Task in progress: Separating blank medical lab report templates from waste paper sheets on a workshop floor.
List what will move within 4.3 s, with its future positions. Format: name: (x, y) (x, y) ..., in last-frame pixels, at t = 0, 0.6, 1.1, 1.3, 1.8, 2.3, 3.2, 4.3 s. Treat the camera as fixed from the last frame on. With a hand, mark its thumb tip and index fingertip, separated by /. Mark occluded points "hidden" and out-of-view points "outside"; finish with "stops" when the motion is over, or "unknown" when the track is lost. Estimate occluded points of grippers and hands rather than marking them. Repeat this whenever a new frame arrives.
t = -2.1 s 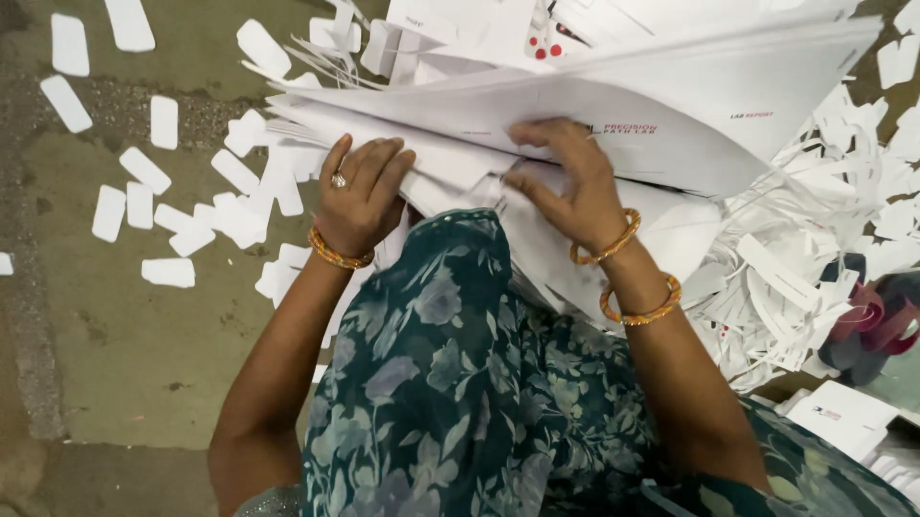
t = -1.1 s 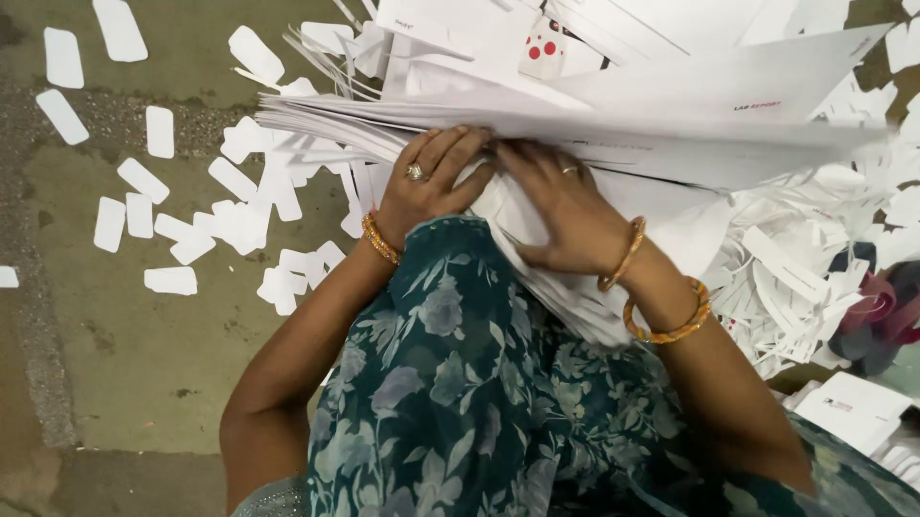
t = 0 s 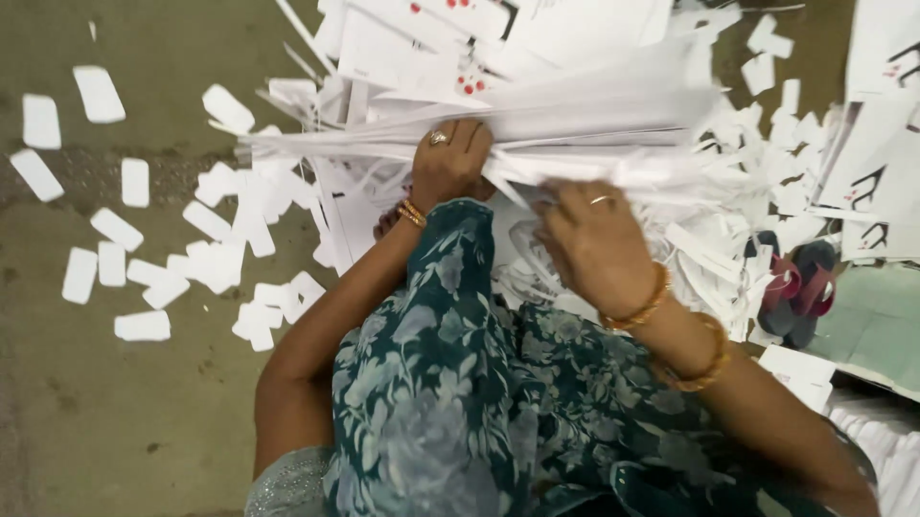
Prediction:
large stack of die-cut printed sheets: (482, 136) (479, 140) (444, 145) (455, 140) (444, 130) (438, 139) (456, 154) (432, 128)
left hand: (496, 159)/(484, 144) (509, 174)/(505, 157) (538, 180)/(528, 158) (539, 167)/(536, 144) (533, 175)/(534, 148) (522, 141)/(520, 135) (525, 191)/(540, 189) (441, 185)/(434, 165)
right hand: (537, 226)/(540, 196) (606, 218)/(619, 193) (583, 216)/(583, 207) (588, 209)/(586, 190) (587, 159)/(582, 172) (546, 212)/(552, 186) (555, 192)/(559, 163) (561, 175)/(559, 155)

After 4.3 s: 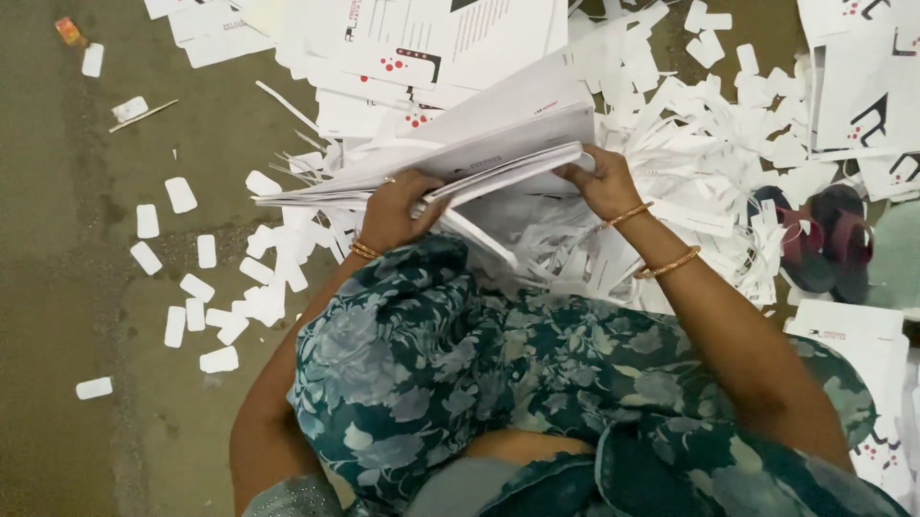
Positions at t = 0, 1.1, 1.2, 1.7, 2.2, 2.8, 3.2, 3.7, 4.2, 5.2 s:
large stack of die-cut printed sheets: (431, 161) (416, 175) (408, 171) (401, 168) (405, 169) (420, 186) (389, 197) stops
batch of lab report templates: (510, 172) (487, 185) (485, 178) (503, 175) (515, 175) (822, 108) (770, 178) (737, 139) (740, 121) (830, 87)
left hand: (447, 203)/(439, 189) (445, 237)/(432, 216) (446, 236)/(431, 223) (445, 220)/(433, 209) (445, 220)/(440, 203) (429, 222)/(429, 199) (584, 185)/(580, 70) (635, 130)/(638, 100) (624, 99)/(610, 62) (653, 152)/(629, 89)
right hand: (559, 172)/(555, 156) (541, 176)/(534, 169) (542, 171)/(541, 166) (560, 177)/(559, 175) (575, 171)/(577, 165) outside outside (884, 73)/(882, 63) (882, 90)/(879, 79) outside

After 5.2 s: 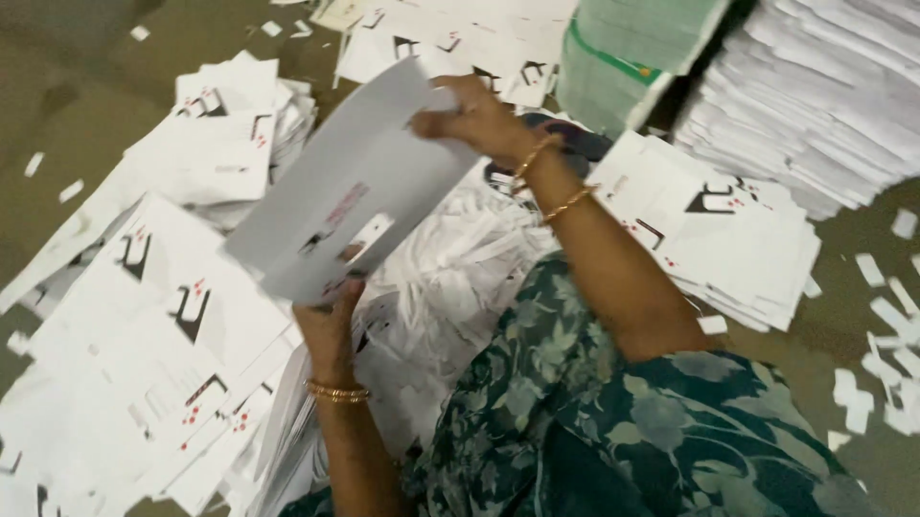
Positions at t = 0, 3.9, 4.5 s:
batch of lab report templates: (352, 187) (714, 209) (714, 209)
right hand: (418, 129)/(420, 93) (604, 263)/(604, 216) (623, 229)/(621, 194)

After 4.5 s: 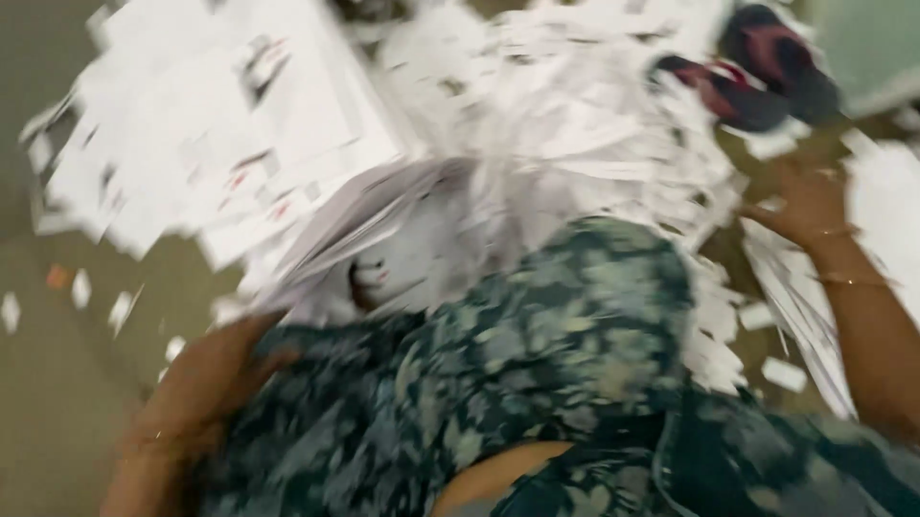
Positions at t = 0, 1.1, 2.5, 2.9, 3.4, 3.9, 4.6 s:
large stack of die-cut printed sheets: (374, 237) (357, 203) (336, 247) (323, 238) (314, 229) (312, 218) (339, 222)
left hand: (291, 358)/(281, 316) (342, 276)/(285, 194) (332, 224)/(332, 220) (314, 211)/(252, 195) (344, 215)/(291, 201) (328, 222)/(288, 213) (350, 289)/(302, 273)
right hand: (736, 218)/(764, 172) (408, 164)/(423, 138) (361, 203)/(351, 187) (347, 160)/(338, 110) (359, 172)/(342, 86) (366, 162)/(357, 86) (359, 189)/(348, 166)

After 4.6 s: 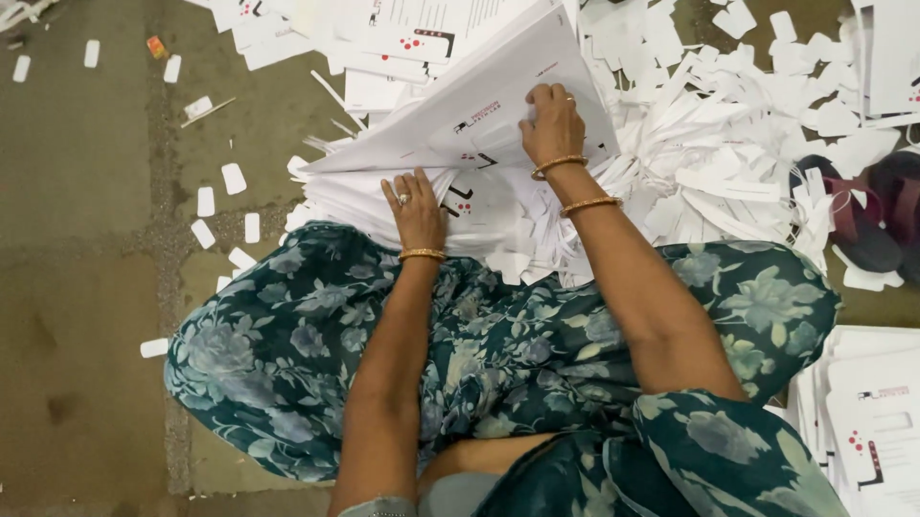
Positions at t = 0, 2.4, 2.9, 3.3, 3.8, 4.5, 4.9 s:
large stack of die-cut printed sheets: (453, 144) hidden (489, 112) (454, 99) stops
batch of lab report templates: hidden (624, 115) (768, 193) (753, 220) (691, 222) (707, 225) (711, 229)
bunch of white waste paper strips: hidden (665, 22) (796, 104) (708, 125) (675, 160) (693, 163) (700, 168)
right hand: (522, 125)/(532, 99) (744, 13)/(740, 0) outside (810, 149)/(817, 128) (712, 190)/(705, 176) (718, 170)/(723, 184) (704, 171)/(720, 194)

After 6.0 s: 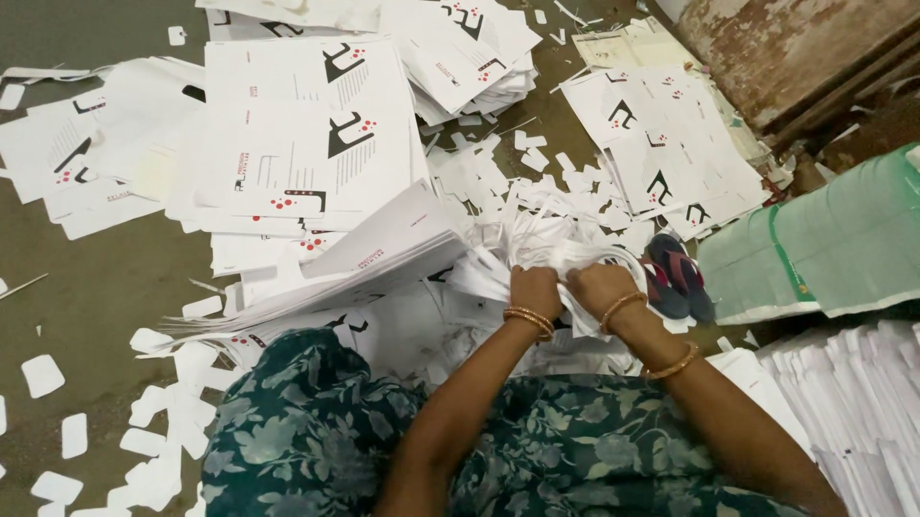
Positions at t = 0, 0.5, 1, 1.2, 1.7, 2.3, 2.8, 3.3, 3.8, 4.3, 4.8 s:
batch of lab report templates: (575, 323) (577, 319) (557, 324) (553, 323) (560, 283) (566, 309) (526, 308) (530, 316) (710, 221) (739, 207) (715, 206)
bunch of white waste paper strips: (553, 261) (540, 271) (526, 264) (518, 259) (530, 178) (524, 224) (507, 233) (480, 225) (490, 283) (513, 277) (526, 316)
left hand: (554, 294)/(555, 288) (554, 293)/(552, 290) (554, 279)/(542, 282) (547, 275)/(539, 267) (502, 174)/(502, 163) (525, 259)/(514, 235) (522, 243)/(512, 244) (492, 224)/(483, 225) (468, 280)/(469, 274) (500, 283)/(488, 249) (566, 286)/(559, 263)
right hand: (565, 284)/(581, 285) (566, 262)/(580, 253) (543, 340)/(559, 299) (542, 318)/(546, 299) (609, 290)/(611, 279) (608, 284)/(610, 267) (536, 295)/(537, 282) (548, 297)/(549, 278) (769, 240)/(781, 228) (803, 231)/(818, 216) (777, 231)/(782, 213)

